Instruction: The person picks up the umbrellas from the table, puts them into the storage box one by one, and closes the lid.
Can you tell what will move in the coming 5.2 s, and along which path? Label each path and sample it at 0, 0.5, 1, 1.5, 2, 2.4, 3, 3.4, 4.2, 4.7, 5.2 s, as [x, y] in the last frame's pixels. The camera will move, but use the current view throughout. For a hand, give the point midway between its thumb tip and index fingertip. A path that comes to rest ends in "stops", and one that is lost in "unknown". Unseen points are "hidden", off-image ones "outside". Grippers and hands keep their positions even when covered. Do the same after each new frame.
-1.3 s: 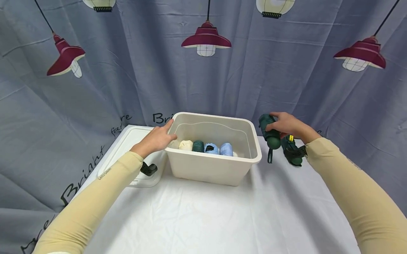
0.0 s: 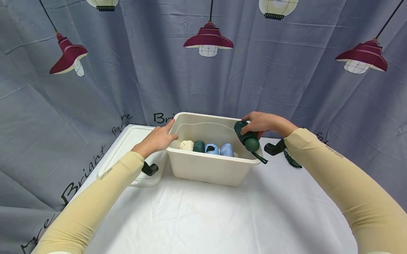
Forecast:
dark green folded umbrella: [246, 136] [241, 141] [240, 147] [238, 151] stops
right hand: [246, 127] [241, 140] [241, 144] [239, 150] [240, 151] [239, 153] [235, 136] [242, 125] [267, 114] [275, 118] [282, 125]

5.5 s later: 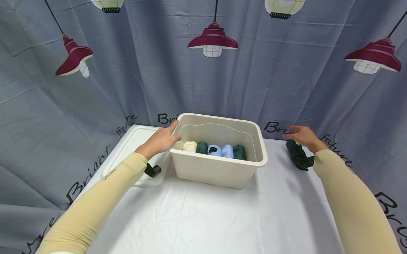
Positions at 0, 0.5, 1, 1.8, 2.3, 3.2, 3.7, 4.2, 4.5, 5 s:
right hand: [292, 132] [298, 140] [301, 147] [302, 152] [299, 151] [299, 147] [299, 144] [295, 140] [293, 135] [288, 130]

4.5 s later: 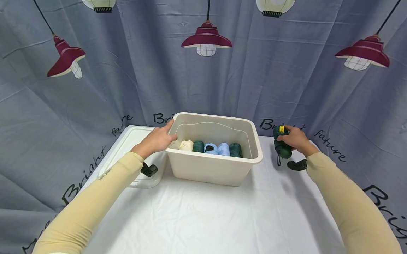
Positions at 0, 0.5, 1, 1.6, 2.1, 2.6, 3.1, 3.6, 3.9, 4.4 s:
dark green folded umbrella with yellow tag: [282, 142] [278, 137] [274, 132] [266, 127] [255, 126] [242, 127] [233, 130] [230, 135] [226, 137] [223, 142]
right hand: [287, 132] [282, 127] [278, 122] [269, 116] [257, 115] [243, 116] [232, 121] [227, 129] [225, 133] [223, 140]

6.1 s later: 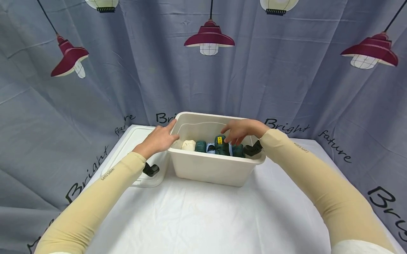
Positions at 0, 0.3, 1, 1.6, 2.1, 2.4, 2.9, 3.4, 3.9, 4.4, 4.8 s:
left hand: [182, 126] [182, 126] [182, 126] [182, 126] [179, 124] [171, 123] [157, 133] [152, 140] [151, 146] stops
right hand: [228, 137] [232, 135] [250, 134] [257, 134] stops

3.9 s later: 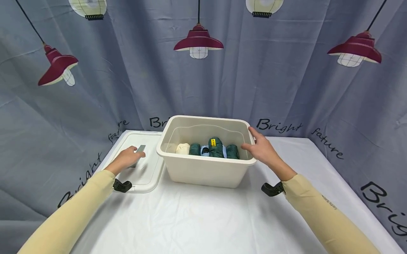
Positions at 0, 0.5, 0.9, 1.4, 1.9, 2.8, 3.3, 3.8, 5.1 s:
white box lid with gray handle: [135, 159] [135, 159] [135, 159] [138, 158] [138, 158] [138, 157] [134, 148] [133, 134] [160, 123]
left hand: [144, 151] [142, 152] [143, 150] [143, 154] [143, 154] [141, 151] [136, 140] [134, 126] [159, 113]

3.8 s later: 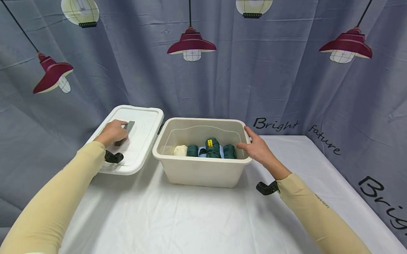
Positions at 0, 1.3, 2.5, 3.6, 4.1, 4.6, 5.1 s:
white box lid with gray handle: [125, 137] [148, 124] [179, 126] [198, 131] [199, 134] [198, 133] [201, 132]
left hand: [130, 129] [154, 116] [187, 118] [204, 124] [200, 125] [175, 135] [178, 130]

